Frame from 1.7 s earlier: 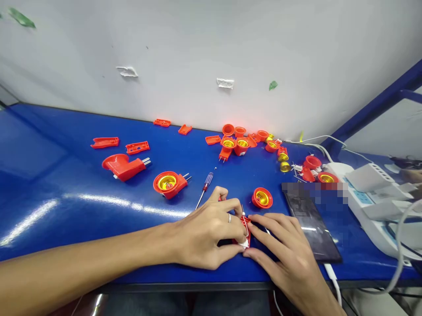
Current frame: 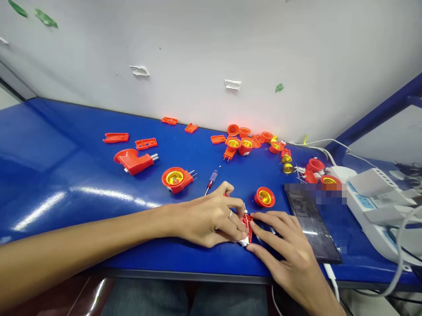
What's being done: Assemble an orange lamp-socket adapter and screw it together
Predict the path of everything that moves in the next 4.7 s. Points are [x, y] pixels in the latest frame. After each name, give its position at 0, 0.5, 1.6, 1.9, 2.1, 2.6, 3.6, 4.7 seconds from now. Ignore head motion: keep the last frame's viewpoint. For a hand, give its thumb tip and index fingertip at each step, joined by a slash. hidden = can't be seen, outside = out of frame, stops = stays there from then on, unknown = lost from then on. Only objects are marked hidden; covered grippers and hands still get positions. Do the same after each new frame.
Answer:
left hand: [240, 239]/[242, 249] [236, 241]/[258, 231] [236, 241]/[252, 227] [236, 241]/[248, 232] [236, 240]/[246, 232] [239, 240]/[253, 226] [240, 241]/[257, 225] [239, 244]/[243, 252]
right hand: [252, 241]/[250, 229] [246, 246]/[239, 246] [244, 242]/[241, 247] [245, 242]/[241, 248] [244, 245]/[241, 248] [247, 245]/[242, 252] [246, 248]/[240, 252] [333, 252]/[324, 241]

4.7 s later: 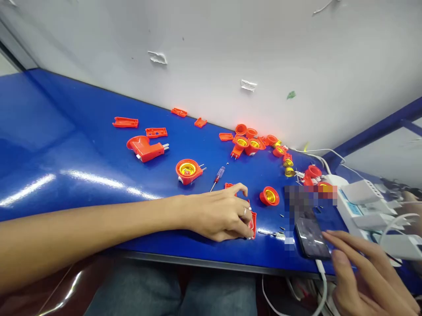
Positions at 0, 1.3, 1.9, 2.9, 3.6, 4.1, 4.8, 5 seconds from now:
orange adapter housing half with white switch: [252, 225] [252, 224] [252, 224] [250, 217] [249, 214] [249, 215] hidden hidden
left hand: [245, 235]/[248, 242] [246, 233]/[239, 240] [245, 234]/[237, 241] [245, 231]/[252, 235] [245, 228]/[252, 230] stops
right hand: [328, 247]/[323, 236] [332, 229]/[317, 222] [334, 229]/[316, 219] [323, 227]/[304, 214] [323, 222]/[299, 207] unknown

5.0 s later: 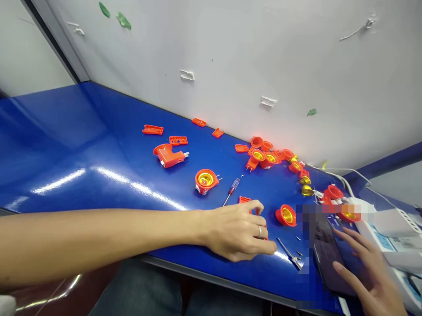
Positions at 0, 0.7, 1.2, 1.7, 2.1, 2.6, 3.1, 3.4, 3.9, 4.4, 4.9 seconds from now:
right hand: [335, 257]/[334, 234] [336, 253]/[339, 232] [335, 257]/[338, 233] [344, 263]/[347, 235] [345, 265]/[348, 238] [344, 265]/[346, 237] [348, 261]/[351, 238] [346, 262]/[350, 238] [330, 245]/[335, 225] [338, 238]/[345, 225] [343, 252]/[349, 230]

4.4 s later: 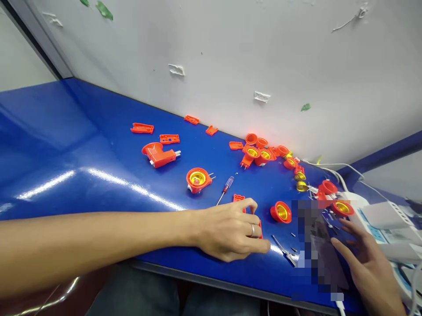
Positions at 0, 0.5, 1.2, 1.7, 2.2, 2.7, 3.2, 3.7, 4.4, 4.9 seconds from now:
left hand: [255, 246]/[263, 248] [255, 246]/[262, 250] [254, 241]/[263, 239] [258, 237]/[251, 224] stops
right hand: [332, 234]/[339, 220] [337, 247]/[343, 225] [331, 263]/[337, 227] [334, 256]/[340, 226] [327, 249]/[334, 224] [333, 253]/[338, 226] [350, 247]/[327, 229] [351, 248]/[327, 229] [330, 261]/[332, 228] [337, 250]/[341, 228]

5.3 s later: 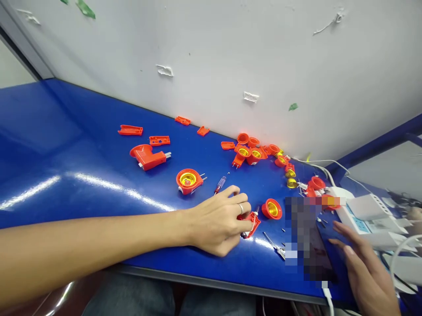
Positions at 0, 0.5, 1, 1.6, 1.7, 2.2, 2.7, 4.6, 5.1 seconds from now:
orange adapter housing half with white switch: [250, 225] [248, 233] [248, 233] [248, 233] [248, 234] [248, 234] [246, 228] hidden [245, 232]
metal plug prong with white wire: [277, 248] [277, 248] hidden hidden hidden hidden [281, 249] [261, 260] [256, 243]
left hand: [239, 227]/[241, 231] [237, 232]/[238, 232] [244, 233]/[237, 231] [243, 233]/[242, 231] [243, 234]/[243, 231] [241, 233]/[244, 232] [253, 242]/[246, 237] [262, 254]/[254, 259] [245, 242]/[245, 228]

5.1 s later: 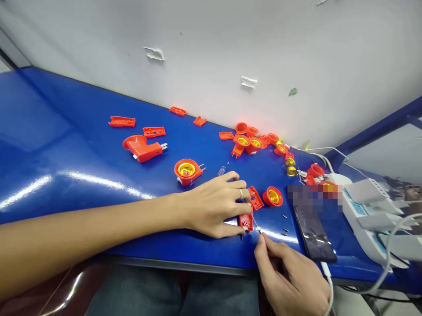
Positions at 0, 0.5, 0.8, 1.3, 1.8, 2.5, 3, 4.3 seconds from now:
orange adapter housing half with white switch: [246, 220] [246, 221] [250, 220] [251, 220] [251, 219] [252, 215] stops
left hand: [247, 230]/[246, 216] [247, 230]/[246, 218] [251, 230]/[242, 228] [251, 228]/[240, 228] [252, 229]/[240, 228] [249, 223]/[247, 232] [250, 224]/[235, 236] [249, 226]/[246, 236]
right hand: [268, 232]/[261, 243] [254, 234]/[253, 239] [258, 233]/[257, 247] [259, 233]/[256, 245] [257, 233]/[255, 247] [264, 237]/[256, 229] [270, 236]/[252, 228] [273, 244]/[252, 229]

